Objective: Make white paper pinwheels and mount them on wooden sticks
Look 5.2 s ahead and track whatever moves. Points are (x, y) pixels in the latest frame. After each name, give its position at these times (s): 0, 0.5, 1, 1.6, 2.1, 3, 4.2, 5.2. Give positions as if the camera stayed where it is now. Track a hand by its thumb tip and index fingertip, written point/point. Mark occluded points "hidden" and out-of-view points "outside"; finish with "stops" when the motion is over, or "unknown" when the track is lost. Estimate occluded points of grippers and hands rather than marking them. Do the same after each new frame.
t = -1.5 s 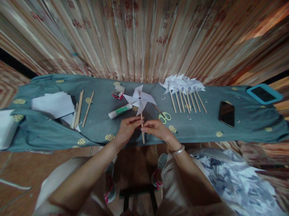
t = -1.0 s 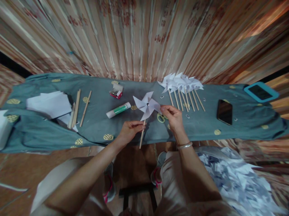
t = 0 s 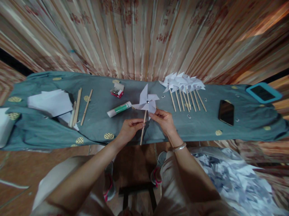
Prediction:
white paper pinwheel: (147, 102) (148, 102) (148, 103) (150, 104) (150, 104) (154, 108) (148, 109) (141, 112)
wooden stick: (144, 127) (144, 128) (143, 129) (143, 130) (143, 131) (143, 122) (134, 120) hidden
small metal thumbtack: (148, 102) (149, 102) (148, 103) (150, 103) (151, 104) (155, 108) (148, 109) (141, 113)
left hand: (147, 125)/(146, 122) (148, 126)/(148, 122) (148, 126)/(146, 123) (148, 126)/(147, 123) (149, 127)/(147, 124) (145, 125)/(145, 124) (135, 112)/(137, 111) (142, 114)/(140, 113)
right hand: (148, 115)/(153, 118) (146, 116)/(149, 119) (164, 106)/(164, 108) (159, 107)/(160, 110) (159, 108)/(158, 110) (155, 110)/(156, 109) (148, 111)/(149, 108) (142, 114)/(142, 112)

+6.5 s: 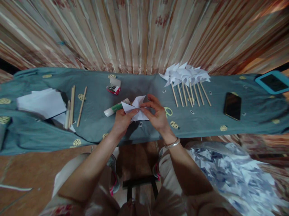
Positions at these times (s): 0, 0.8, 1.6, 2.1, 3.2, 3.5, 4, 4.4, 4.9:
white paper pinwheel: (137, 108) (136, 111) (133, 110) (135, 110) (141, 111) stops
left hand: (140, 110)/(139, 109) (141, 112)/(137, 110) (139, 112)/(137, 110) (135, 112)/(134, 109) (144, 113)/(142, 113) (145, 113)/(143, 113) (145, 115)/(143, 116) (145, 114)/(142, 114) (143, 114)/(141, 113)
right hand: (142, 108)/(141, 107) (140, 109)/(139, 108) (139, 109)/(136, 110) (152, 110)/(149, 112) (147, 114)/(146, 115) (147, 114)/(147, 115) (147, 115)/(147, 116) (146, 115)/(146, 116) (146, 113)/(150, 103)

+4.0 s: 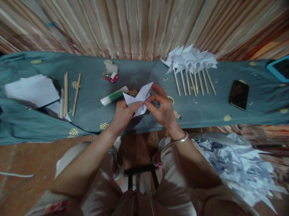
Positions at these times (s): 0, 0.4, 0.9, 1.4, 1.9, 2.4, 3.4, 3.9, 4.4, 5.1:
white paper pinwheel: (140, 100) (140, 100) (139, 99) (140, 100) (141, 100) (148, 99) (146, 102) stops
left hand: (144, 103)/(142, 104) (144, 102)/(141, 103) (142, 102)/(140, 101) (142, 102)/(141, 103) (144, 101)/(141, 103) (138, 102)/(134, 87) (143, 105)/(141, 106) stops
right hand: (146, 103)/(146, 104) (145, 103)/(145, 104) (145, 100)/(149, 91) (141, 102)/(147, 93) (143, 101)/(149, 92) (149, 99)/(153, 93) (145, 104)/(148, 95) (144, 105)/(147, 95) stops

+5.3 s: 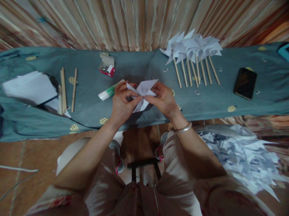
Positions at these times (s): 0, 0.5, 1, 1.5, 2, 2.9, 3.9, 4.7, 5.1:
white paper pinwheel: (143, 94) (145, 91) (142, 93) (142, 93) (142, 93) (129, 84) (131, 86) (139, 93) (139, 93)
left hand: (142, 97)/(139, 99) (144, 97)/(134, 80) (146, 96)/(143, 93) (144, 95)/(143, 94) (145, 95)/(143, 93) (131, 87)/(127, 85) (132, 89)/(129, 89) (142, 95)/(141, 95) (142, 95)/(141, 95)
right hand: (142, 97)/(143, 87) (145, 92)/(149, 87) (143, 94)/(147, 87) (143, 94)/(147, 88) (142, 94)/(147, 88) (153, 92)/(150, 93) (155, 92)/(153, 92) (143, 96)/(143, 96) (143, 96)/(143, 96)

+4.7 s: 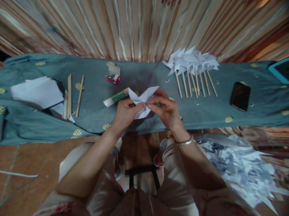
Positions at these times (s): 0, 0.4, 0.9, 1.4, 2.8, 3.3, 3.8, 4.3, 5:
white paper pinwheel: (144, 102) (144, 102) (144, 102) (144, 103) (146, 103) (147, 102) (147, 101) (147, 100) (150, 99)
left hand: (147, 104)/(145, 104) (146, 104)/(145, 104) (147, 104)/(146, 105) (147, 105)/(146, 105) (148, 106)/(147, 105) (148, 104)/(146, 103) (148, 105)/(146, 103) (148, 104)/(146, 101) (150, 102)/(149, 99)
right hand: (147, 105)/(148, 105) (147, 105)/(148, 105) (147, 105)/(148, 105) (147, 105)/(148, 105) (148, 106)/(152, 94) (148, 103)/(153, 92) (147, 104)/(153, 93) (147, 104)/(150, 97) (149, 102)/(153, 97)

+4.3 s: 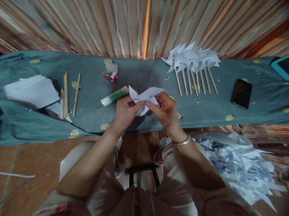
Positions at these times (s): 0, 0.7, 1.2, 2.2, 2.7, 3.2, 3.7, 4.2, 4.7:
white paper pinwheel: (145, 99) (148, 98) (151, 97) (151, 96) (150, 97) stops
left hand: (146, 103)/(144, 100) (149, 100)/(147, 98) (151, 100)/(151, 97) (150, 99)/(149, 99) (152, 100)/(149, 97) (150, 99)/(148, 96) (150, 101)/(148, 98) stops
right hand: (145, 103)/(149, 96) (147, 101)/(152, 96) (149, 98)/(154, 93) (149, 97)/(154, 93) (151, 98)/(156, 93) (153, 96)/(154, 93) (149, 99)/(152, 95) stops

